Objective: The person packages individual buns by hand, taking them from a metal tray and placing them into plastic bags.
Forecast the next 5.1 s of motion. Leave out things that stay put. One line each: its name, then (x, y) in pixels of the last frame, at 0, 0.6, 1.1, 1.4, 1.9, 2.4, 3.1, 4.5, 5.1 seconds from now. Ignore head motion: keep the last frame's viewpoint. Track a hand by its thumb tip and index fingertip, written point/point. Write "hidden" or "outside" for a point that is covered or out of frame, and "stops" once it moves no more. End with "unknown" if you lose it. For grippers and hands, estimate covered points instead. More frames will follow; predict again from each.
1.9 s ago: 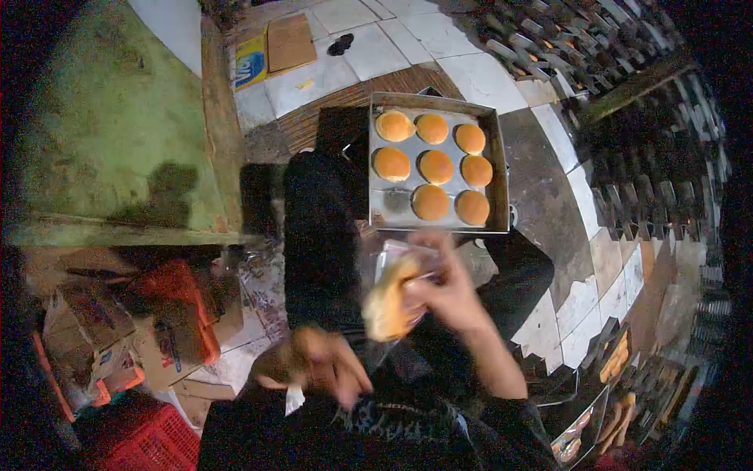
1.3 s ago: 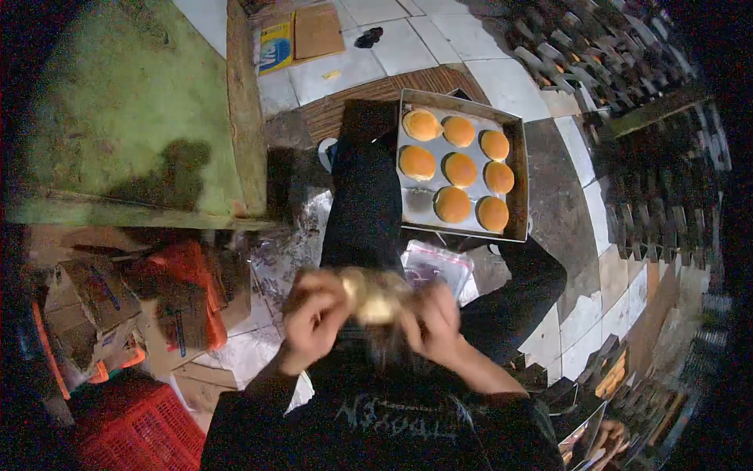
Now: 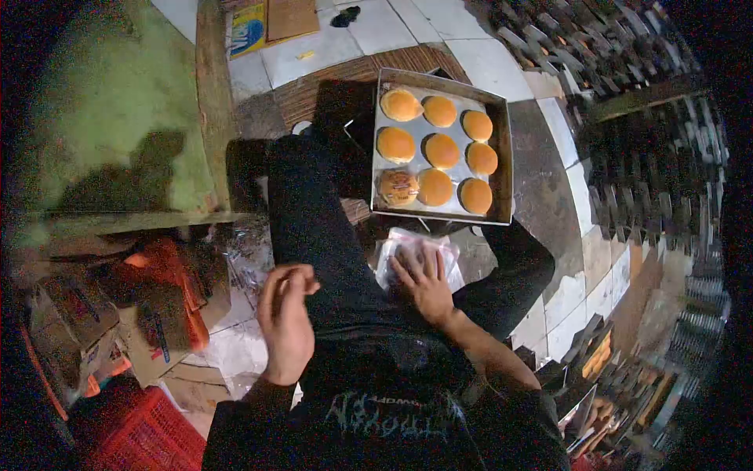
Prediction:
round golden bun: (435, 187) (435, 187) (435, 187) (435, 187) (435, 187) (449, 177) (393, 275) (337, 164) (345, 266)
clear printed plastic bag: hidden hidden (427, 272) (413, 257) (398, 224) (353, 200) (336, 202) (341, 180) (349, 253)
left hand: (294, 275)/(302, 268) (403, 267)/(405, 264) (429, 281)/(426, 264) (399, 272)/(403, 261) (365, 223)/(379, 237) (329, 226)/(352, 237) (344, 234)/(339, 192) (290, 156)/(330, 133) (301, 271)/(288, 261)
right hand: (406, 287)/(396, 261) (412, 295)/(413, 275) (450, 270)/(454, 253) (482, 236)/(476, 234) (463, 177)/(467, 177) (460, 172)/(450, 168) (408, 333)/(443, 271) (391, 342)/(402, 332) (376, 257)/(372, 252)

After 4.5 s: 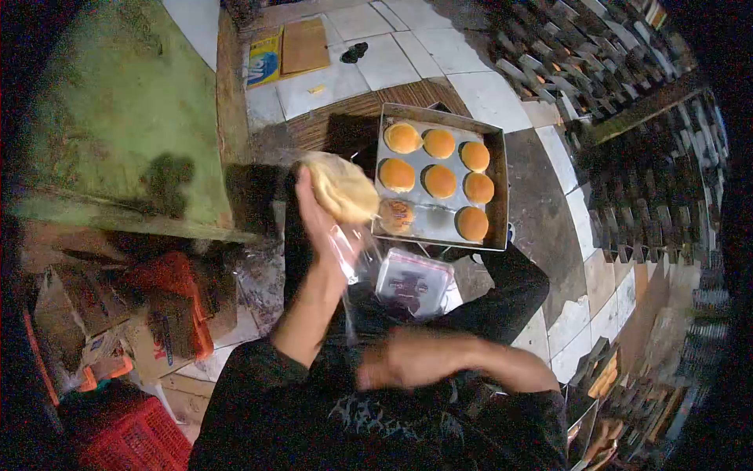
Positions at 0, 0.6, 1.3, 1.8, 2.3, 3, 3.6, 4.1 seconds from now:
round golden bun: (341, 188) (347, 286) (364, 306) (352, 316) (439, 210) stops
clear printed plastic bag: (346, 206) (353, 276) (371, 300) (351, 317) (439, 210) stops
left hand: (300, 175)/(334, 159) (305, 279)/(294, 271) (354, 263)/(344, 264) (323, 296)/(331, 294) (295, 277)/(299, 263) (401, 274)/(398, 259) (406, 315)/(416, 295) (421, 290)/(416, 287)
right hand: (382, 342)/(393, 334) (374, 272)/(371, 268) (393, 261)/(397, 261) (365, 315)/(381, 287) (427, 271)/(427, 262) (436, 283)/(438, 263) (425, 309)/(429, 299) (440, 288)/(434, 284)

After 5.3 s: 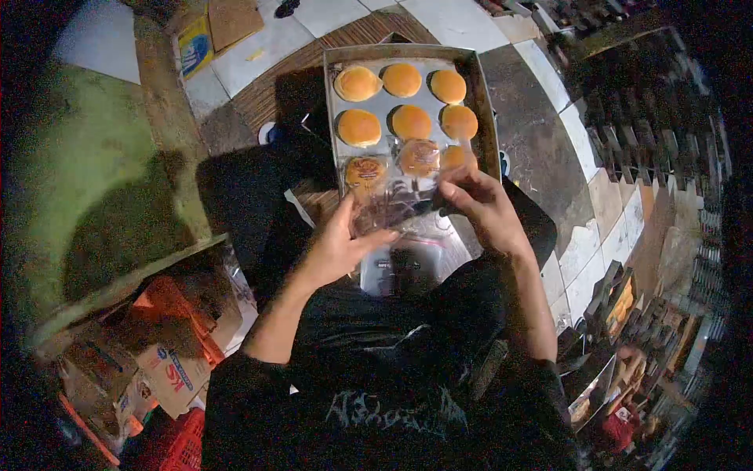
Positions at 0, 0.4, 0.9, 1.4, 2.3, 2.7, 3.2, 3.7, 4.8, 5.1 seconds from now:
round golden bun: (459, 122) (459, 122) (457, 131) (485, 158) (475, 233) (417, 247) (338, 203) (322, 201) (356, 307) (368, 327)
clear printed plastic bag: (406, 194) (381, 213) (385, 179) (380, 176) (429, 173) (401, 221) (346, 199) (346, 204) (356, 295) (368, 320)
left hand: (386, 225)/(371, 196) (350, 162)/(347, 172) (347, 143)/(356, 146) (359, 179)/(361, 183) (299, 238)/(283, 205) (400, 308)/(387, 237) (269, 197)/(322, 180) (213, 228)/(286, 167) (321, 298)/(322, 299) (340, 356)/(328, 352)
right hand: (455, 175)/(448, 180) (438, 151)/(435, 156) (461, 134)/(471, 124) (530, 137)/(501, 128) (483, 302)/(506, 257) (440, 414)/(422, 288) (387, 354)/(385, 350) (392, 322)/(396, 309) (388, 294)/(381, 302) (375, 377)/(387, 371)

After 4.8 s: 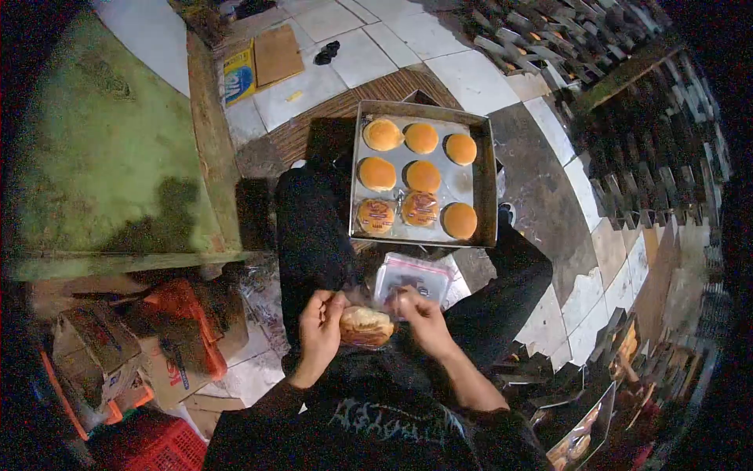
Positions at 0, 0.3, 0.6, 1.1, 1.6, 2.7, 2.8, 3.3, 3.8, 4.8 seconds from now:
round golden bun: (366, 326) (375, 340) (368, 379) (339, 318) (467, 184) stops
clear printed plastic bag: (366, 320) (375, 340) (368, 374) (339, 316) (467, 184) stops
clear printed plastic bag: hidden hidden hidden hidden hidden hidden hidden hidden (421, 304) (411, 233)
left hand: (341, 297)/(342, 299) (356, 334)/(346, 329) (354, 349)/(346, 345) (301, 314)/(305, 317) (264, 298)/(272, 289) (402, 295)/(406, 270) (401, 296)/(403, 268) (402, 291)/(404, 273) (417, 306)/(413, 293) (385, 247)/(389, 269)
right hand: (399, 301)/(392, 309) (385, 353)/(395, 348) (375, 360)/(394, 359) (364, 316)/(376, 307) (456, 239)/(453, 235) (440, 287)/(439, 271) (445, 285)/(444, 267) (426, 306)/(422, 288) (430, 310)/(432, 302) (473, 195)/(480, 199)

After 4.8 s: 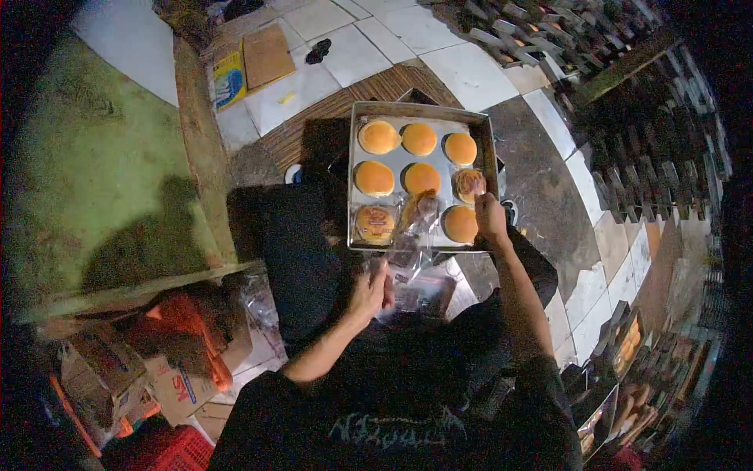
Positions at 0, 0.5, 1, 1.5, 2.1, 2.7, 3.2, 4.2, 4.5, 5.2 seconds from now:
round golden bun: (460, 224) (457, 228) (459, 300) (438, 340) (409, 305) (361, 287) (320, 273) (344, 331) (329, 321) (333, 338)
clear printed plastic bag: (412, 247) (408, 263) (413, 308) (426, 331) (409, 306) (370, 300) (326, 278) (343, 320) (330, 310) (333, 331)
left hand: (385, 263)/(390, 284) (390, 267)/(386, 258) (405, 302)/(403, 297) (425, 337)/(395, 278) (385, 283)/(399, 270) (321, 267)/(359, 253) (288, 271)/(315, 253) (314, 311)/(321, 306) (293, 304)/(301, 299) (300, 332)/(294, 331)
right hand: (475, 201)/(482, 204) (451, 222)/(456, 215) (469, 302)/(470, 267) (405, 403)/(437, 337) (375, 390)/(399, 322) (399, 345)/(404, 335) (387, 435)/(386, 426) (373, 305)/(362, 303) (377, 293)/(383, 288) (376, 334)/(383, 331)

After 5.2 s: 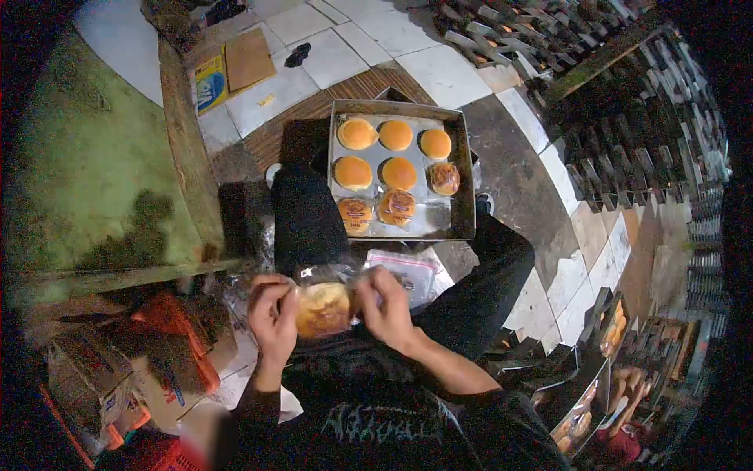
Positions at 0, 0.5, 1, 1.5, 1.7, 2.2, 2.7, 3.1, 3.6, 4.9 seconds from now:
round golden bun: (322, 310) (324, 302) (344, 317) (332, 325) (323, 284) (322, 285) (341, 282) (444, 212) stops
clear printed plastic bag: (322, 303) (327, 297) (344, 317) (332, 322) (323, 284) (325, 284) (341, 282) (444, 212) stops
left hand: (290, 305)/(284, 304) (280, 292)/(282, 290) (295, 335)/(292, 339) (278, 311)/(285, 315) (273, 302)/(276, 310) (275, 300)/(272, 304) (282, 329)/(299, 326) (289, 309)/(298, 303) (343, 277)/(350, 274) (396, 298)/(393, 269)
right hand: (365, 304)/(371, 300) (367, 278)/(364, 285) (384, 326)/(392, 321) (376, 304)/(377, 302) (369, 286)/(370, 294) (371, 290)/(378, 291) (370, 298)/(369, 277) (402, 288)/(396, 273) (393, 305)/(383, 287) (418, 300)/(414, 285)

